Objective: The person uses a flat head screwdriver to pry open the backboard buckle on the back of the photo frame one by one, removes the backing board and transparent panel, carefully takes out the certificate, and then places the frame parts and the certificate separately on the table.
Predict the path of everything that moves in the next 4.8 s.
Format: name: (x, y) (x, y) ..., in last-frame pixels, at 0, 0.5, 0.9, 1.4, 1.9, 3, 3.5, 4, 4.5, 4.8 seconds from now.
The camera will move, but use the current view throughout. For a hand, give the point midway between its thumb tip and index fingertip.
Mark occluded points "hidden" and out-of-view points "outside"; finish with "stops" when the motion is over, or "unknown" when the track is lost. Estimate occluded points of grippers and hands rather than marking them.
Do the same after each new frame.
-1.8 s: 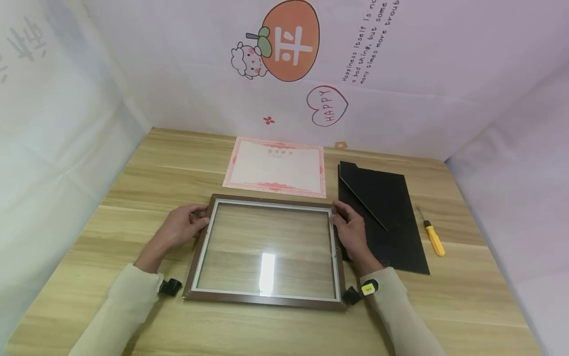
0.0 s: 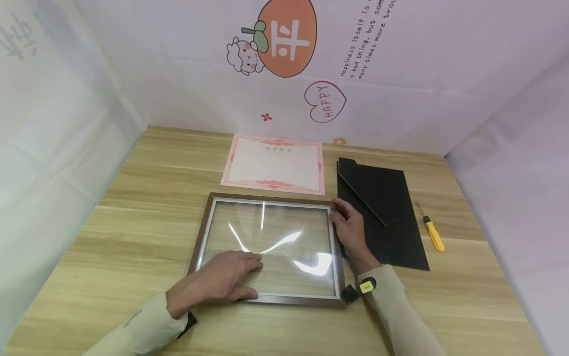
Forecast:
transparent plastic panel: (269, 248) (268, 248) (268, 248) (270, 245) (272, 237) (277, 202) (270, 171) (229, 158) (180, 165) (166, 179)
left hand: (264, 281) (265, 279) (261, 286) (260, 274) (257, 255) (250, 206) (224, 180) (178, 163) (129, 167) (120, 176)

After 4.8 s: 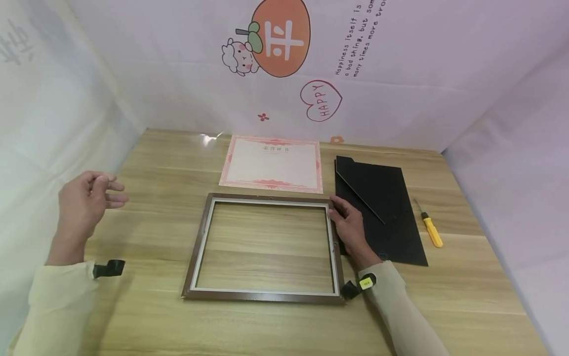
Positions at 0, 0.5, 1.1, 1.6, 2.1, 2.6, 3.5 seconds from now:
transparent plastic panel: (164, 180) (154, 212) (161, 219) stops
left hand: (118, 178) (118, 192) (120, 196) (121, 200) (123, 205) (124, 206) unknown

